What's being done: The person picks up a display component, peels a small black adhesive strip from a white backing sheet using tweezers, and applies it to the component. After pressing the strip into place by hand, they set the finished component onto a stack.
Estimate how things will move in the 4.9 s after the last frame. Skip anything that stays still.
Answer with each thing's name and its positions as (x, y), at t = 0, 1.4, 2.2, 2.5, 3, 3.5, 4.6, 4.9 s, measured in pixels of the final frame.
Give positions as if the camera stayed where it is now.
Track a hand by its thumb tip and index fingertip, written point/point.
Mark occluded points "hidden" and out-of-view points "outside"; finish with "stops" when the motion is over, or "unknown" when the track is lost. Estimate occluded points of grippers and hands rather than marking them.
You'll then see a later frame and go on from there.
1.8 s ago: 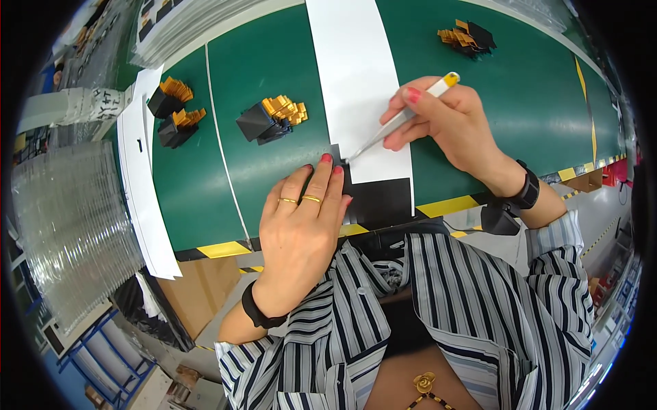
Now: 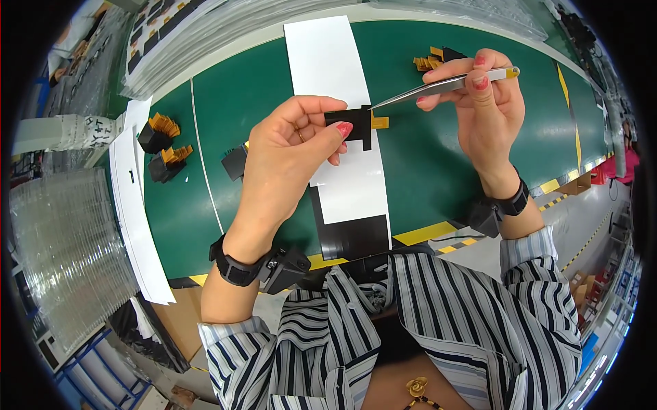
metal tweezers with yellow end: (447, 86) (419, 137) hidden hidden (463, 63) hidden (381, 153) (391, 150)
black display component with orange cable: (349, 124) (374, 133) (463, 58) (459, 59) (459, 63) (450, 61) stops
left hand: (343, 130)/(344, 107) (357, 135)/(354, 127) (354, 131)/(351, 100) (349, 130)/(347, 96) (345, 127)/(346, 95) (341, 133)/(344, 106) (275, 207)/(270, 186) (232, 177)/(220, 158)
right hand: (487, 75)/(471, 62) (391, 130)/(390, 124) (459, 51)/(456, 36) (451, 77)/(450, 46) (450, 81)/(444, 42) (474, 59)/(474, 40) (388, 128)/(373, 138) (395, 123)/(380, 133)

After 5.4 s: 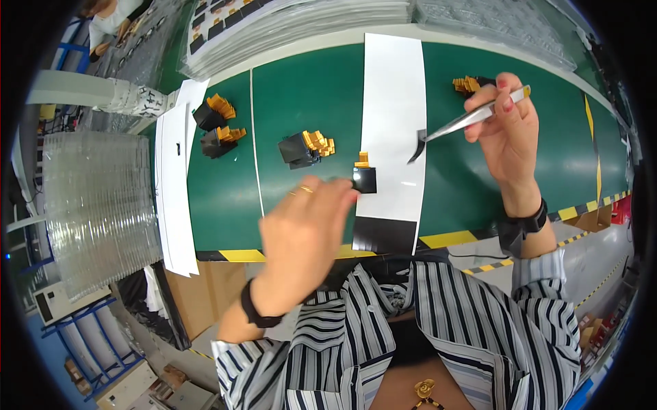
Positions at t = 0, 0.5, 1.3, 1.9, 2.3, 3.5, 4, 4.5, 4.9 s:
metal tweezers with yellow end: (477, 114) (471, 127) (473, 109) (472, 98) (488, 93) (461, 147) (504, 133) (541, 121) (450, 154)
white backing sheet with black strips: (393, 138) (393, 138) (393, 138) (393, 138) (393, 138) (393, 138) (393, 138) (393, 138) (379, 120)
black display component with orange cable: (364, 179) (375, 185) (378, 107) (390, 115) (391, 120) (415, 134) (469, 86) (488, 91) (488, 91)
small black adhesive strip: (419, 147) (407, 166) (401, 130) (406, 119) (408, 124) (416, 127) hidden hidden hidden
left hand: (349, 196)/(335, 185) (379, 189)/(366, 178) (375, 105)/(379, 93) (387, 113)/(391, 101) (390, 119)/(394, 110) (405, 134)/(400, 126) (408, 126)/(405, 102) (378, 160)/(377, 137) (371, 219)/(368, 190)
right hand: (509, 93)/(492, 81) (494, 108)/(488, 97) (495, 102)/(497, 94) (494, 91)/(495, 87) (501, 91)/(497, 80) (428, 133)/(429, 128) (479, 79)/(473, 78) (540, 86)/(526, 89) (447, 147)/(439, 152)

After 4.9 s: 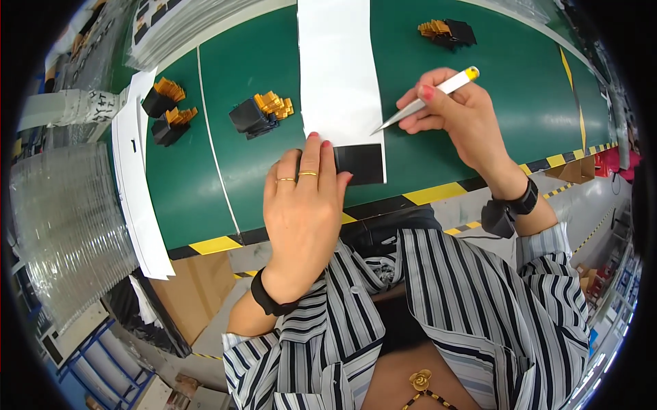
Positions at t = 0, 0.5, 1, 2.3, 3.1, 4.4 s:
metal tweezers with yellow end: (426, 100) (457, 145) (462, 148) (490, 147) (467, 56) (462, 50)
white backing sheet with black strips: (340, 74) (348, 105) (347, 107) (359, 100) stops
black display component with orange cable: (245, 114) (245, 114) (245, 114) (356, 81) (360, 72) (364, 79)
small black adhesive strip: hidden (402, 180) (404, 180) (434, 218) (386, 72) (385, 81)
left hand: (345, 183)/(336, 151) (372, 201)/(381, 169) (365, 200)/(383, 173) (345, 88)/(347, 71) (351, 72)/(349, 58) (354, 77)/(352, 68)
right hand: (421, 92)/(412, 100) (461, 133)/(449, 136) (465, 136)/(451, 138) (517, 112)/(502, 100) (491, 45)/(485, 39) (483, 40)/(473, 37)

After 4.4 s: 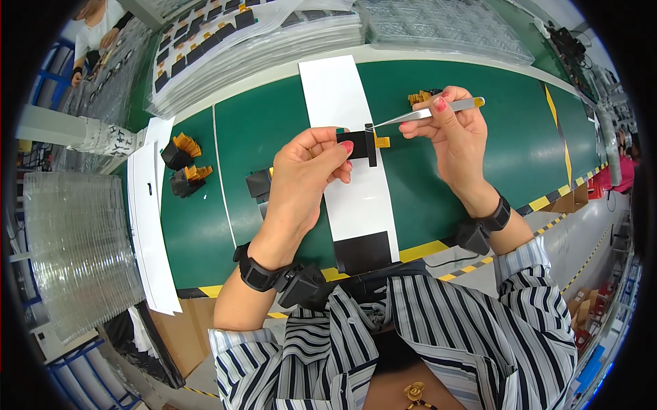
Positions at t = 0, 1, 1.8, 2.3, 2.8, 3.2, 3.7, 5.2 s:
metal tweezers with yellow end: (429, 113) (429, 143) (477, 127) (505, 118) (435, 206) (434, 207) (436, 217) (429, 117)
white backing sheet with black strips: (351, 166) (351, 166) (351, 166) (351, 166) (348, 174) (349, 175) (366, 162) (366, 162)
black display component with orange cable: (355, 145) (377, 145) (392, 144) (447, 98) stops
black display component with orange cable: hidden (270, 206) (270, 206) (270, 206) (270, 206) (270, 206) (271, 201) (347, 138)
small black adhesive strip: hidden hidden hidden hidden hidden (386, 235) (397, 244) (364, 143)
left hand: (347, 143)/(345, 136) (364, 153)/(356, 148) (368, 151)/(369, 136) (364, 195)/(365, 175) (362, 264)/(367, 239) (365, 263)/(368, 239) (300, 243)/(298, 217) (345, 136)/(347, 124)
right hand: (444, 101)/(437, 99) (394, 146)/(392, 144) (406, 128)/(403, 127) (502, 96)/(494, 99) (433, 200)/(424, 202) (431, 200)/(422, 201) (447, 199)/(433, 204) (443, 109)/(437, 103)

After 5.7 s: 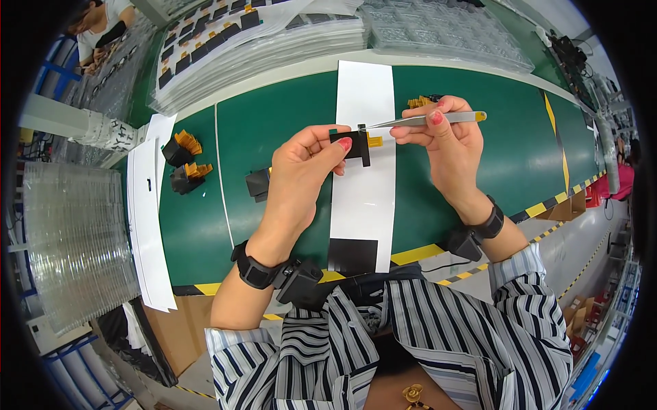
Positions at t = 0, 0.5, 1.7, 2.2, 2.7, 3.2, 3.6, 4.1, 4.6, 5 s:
metal tweezers with yellow end: (426, 120) (425, 153) hidden hidden (450, 106) (449, 108) (454, 201) (425, 218) stops
white backing sheet with black strips: (364, 169) (364, 169) (364, 169) (364, 169) (364, 169) (364, 169) (361, 168) (355, 182) (359, 172) (359, 172)
black display component with orange cable: (349, 145) (363, 140) (372, 157) (413, 122) (443, 104) (444, 107) (435, 102) stops
small black adhesive strip: (364, 146) (363, 130) (373, 148) hidden hidden hidden hidden hidden hidden hidden
small black adhesive strip: hidden hidden hidden hidden hidden hidden hidden (374, 246) (389, 249) (387, 248)
left hand: (346, 143)/(349, 131) (355, 145)/(349, 142) (363, 156)/(360, 150) (362, 153)/(362, 133) (359, 156)/(355, 127) (360, 156)/(359, 132) (346, 260)/(354, 242) (347, 270)/(356, 247) (318, 240)/(326, 214) (248, 183)/(243, 168)
right hand: (440, 112)/(434, 105) (397, 140)/(392, 129) (385, 155)/(387, 149) (423, 117)/(414, 109) (445, 114)/(457, 96) (444, 119)/(455, 103) (476, 182)/(465, 181) (429, 210)/(432, 202) (451, 200)/(445, 195) (448, 205)/(444, 198)

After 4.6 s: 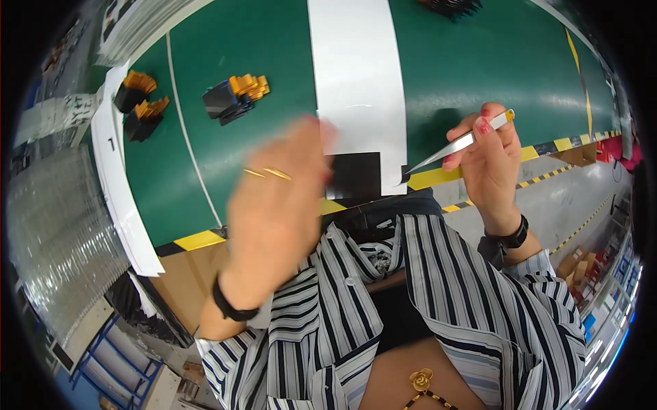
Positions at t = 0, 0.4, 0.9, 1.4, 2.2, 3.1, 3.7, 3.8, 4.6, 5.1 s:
metal tweezers with yellow end: (460, 142) (459, 142) (454, 147) (492, 5) (464, 5) (484, 61) (450, 40) (447, 42) (529, 57) (572, 75)
black display component with orange cable: hidden (218, 91) (260, 148) outside (345, 35) (346, 26) (374, 34) (372, 36) outside (468, 6)
black display component with orange cable: hidden hidden (280, 140) (268, 147) stops
small black adhesive strip: (406, 174) (403, 173) (395, 184) (375, 32) (369, 35) (348, 5) (373, 18) (372, 19) hidden hidden
left hand: (310, 167)/(317, 131) (209, 107)/(199, 90) (251, 156)/(254, 133) (286, 4)/outside (338, 34)/(341, 15) (339, 28)/(330, 23) (341, 35)/(330, 27) (336, 33)/(323, 22) (359, 36)/(356, 11) (352, 128)/(353, 102)
right hand: (488, 120)/(480, 112) (484, 125)/(478, 115) (471, 129)/(469, 120) (546, 16)/outside (502, 1)/outside (450, 35)/(443, 15) (404, 33)/(403, 25) (404, 33)/(403, 25) outside (568, 46)/(547, 32)

